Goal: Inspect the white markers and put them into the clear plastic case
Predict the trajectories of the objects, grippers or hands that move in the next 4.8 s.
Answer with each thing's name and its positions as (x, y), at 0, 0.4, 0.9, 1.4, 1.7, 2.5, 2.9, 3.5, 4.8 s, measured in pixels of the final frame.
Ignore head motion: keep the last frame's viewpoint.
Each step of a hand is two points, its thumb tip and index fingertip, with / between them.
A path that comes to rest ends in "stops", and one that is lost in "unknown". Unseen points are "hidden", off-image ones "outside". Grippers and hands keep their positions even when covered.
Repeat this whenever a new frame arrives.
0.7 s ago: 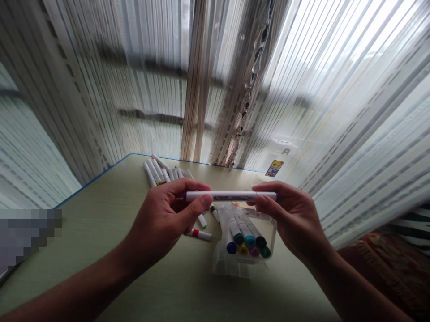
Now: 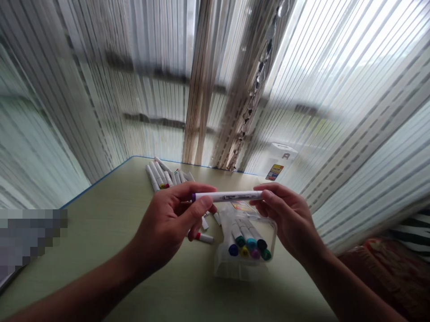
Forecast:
white marker with purple ends: (230, 196) (230, 196) (230, 197) (230, 196) (231, 196) (231, 197) (232, 198) (231, 197) (240, 210)
left hand: (214, 199)/(217, 193) (213, 195)/(216, 191) (212, 196)/(215, 192) (212, 198)/(215, 193) (214, 198)/(216, 193) (213, 197)/(215, 194) (213, 197)/(215, 194) (214, 196)/(215, 195) (232, 239)/(238, 208)

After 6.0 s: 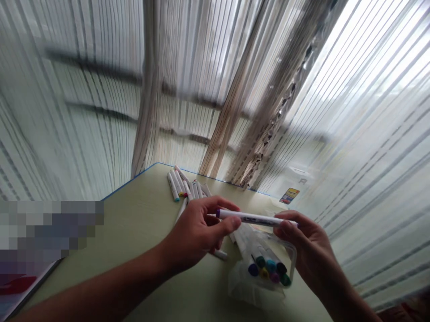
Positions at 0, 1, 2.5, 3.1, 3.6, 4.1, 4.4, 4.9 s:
white marker with purple ends: (257, 219) (262, 225) (253, 219) (271, 219) (264, 217) stops
left hand: (243, 221)/(240, 215) (244, 221)/(233, 215) (240, 219)/(231, 214) unknown
right hand: (278, 222)/(278, 220) (284, 241)/(282, 226) (276, 227)/(274, 220) (285, 227)/(276, 217) (285, 221)/(280, 214) (287, 220)/(282, 213) (286, 222)/(282, 214) (285, 223)/(283, 215)

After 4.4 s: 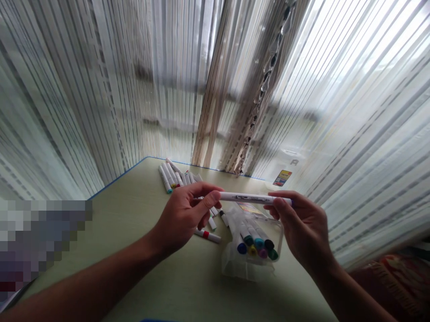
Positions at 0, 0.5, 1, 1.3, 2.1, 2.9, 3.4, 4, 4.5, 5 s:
white marker with purple ends: (253, 199) (254, 198) (249, 200) (249, 199) (251, 197) (248, 199) (266, 217) (306, 259) (258, 232) (250, 227)
left hand: (223, 194)/(224, 194) (223, 193)/(224, 193) (225, 197)/(223, 193) (223, 193)/(222, 192) (219, 190)/(219, 187) (217, 189)/(218, 185) (211, 191)/(214, 187) (218, 201)/(219, 197) (218, 203)/(218, 202) (220, 207)/(219, 207)
right hand: (274, 201)/(270, 195) (272, 203)/(271, 195) (271, 203)/(270, 195) (273, 205)/(273, 195) (274, 209)/(274, 199) (269, 211)/(271, 200) unknown

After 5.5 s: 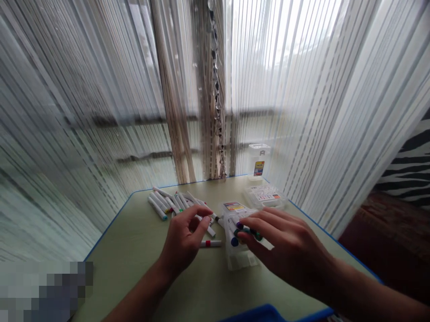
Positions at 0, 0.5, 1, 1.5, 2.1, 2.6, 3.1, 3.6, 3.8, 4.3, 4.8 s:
clear plastic marker case with hinged lid: (239, 235) (239, 235) (239, 235) (243, 230) (242, 227) (234, 218) (231, 215) (230, 201) (230, 198) (228, 204) (224, 212)
left hand: (211, 217)/(212, 219) (212, 220)/(215, 222) (233, 264)/(217, 254) (230, 257)/(220, 256) (230, 248)/(225, 256) (223, 226)/(212, 241) (216, 216)/(208, 231) (211, 220)/(204, 200) (224, 232)/(202, 194) (207, 217)/(193, 195) (200, 216)/(194, 193)
right hand: (245, 235)/(240, 229) (250, 176)/(246, 184) (253, 193)/(239, 193) (253, 215)/(228, 204) (254, 212)/(228, 203) (255, 217)/(232, 202) (234, 221)/(230, 204) (235, 211)/(234, 198) (233, 212)/(234, 194) (232, 222)/(226, 198) (231, 239)/(224, 200)

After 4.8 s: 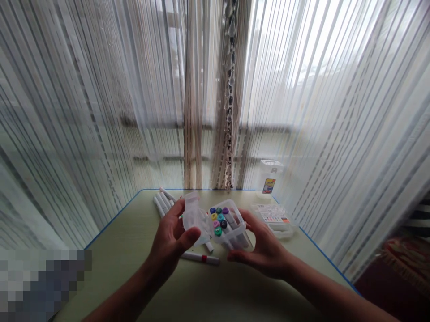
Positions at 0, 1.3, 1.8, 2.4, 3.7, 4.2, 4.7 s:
clear plastic marker case with hinged lid: (226, 227) (226, 231) (231, 273) (232, 268) (244, 252) (242, 252) (241, 249)
left hand: (202, 227)/(199, 201) (218, 232)/(212, 204) (221, 238)/(223, 220) (228, 246)/(221, 209) (241, 283)/(228, 223) (231, 279)/(229, 225) (229, 275)/(231, 223)
right hand: (230, 259)/(228, 214) (220, 253)/(229, 216) (238, 250)/(236, 206) (242, 242)/(238, 215) (248, 260)/(250, 231) (249, 271)/(250, 232) (252, 272)/(249, 229)

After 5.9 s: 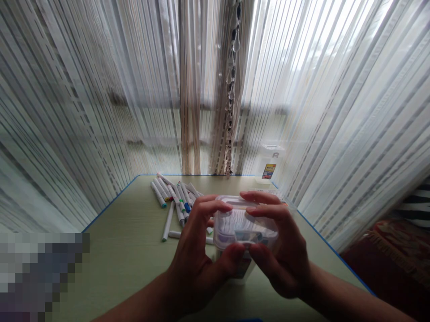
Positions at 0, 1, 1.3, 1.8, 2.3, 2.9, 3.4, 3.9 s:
clear plastic marker case with hinged lid: (242, 234) (244, 234) (245, 234) (243, 230) (230, 237) (229, 241) (228, 239) (221, 223)
left hand: (239, 246)/(232, 212) (242, 247)/(232, 212) (243, 249)/(232, 216) (243, 240)/(230, 209) (224, 217)/(211, 185) (227, 218)/(220, 195) (222, 212)/(220, 196) (209, 198)/(211, 190)
right hand: (249, 245)/(249, 214) (251, 242)/(251, 213) (251, 245)/(252, 216) (249, 236)/(248, 207) (238, 223)/(239, 185) (242, 216)/(235, 189) (238, 220)/(232, 190) (235, 241)/(229, 195)

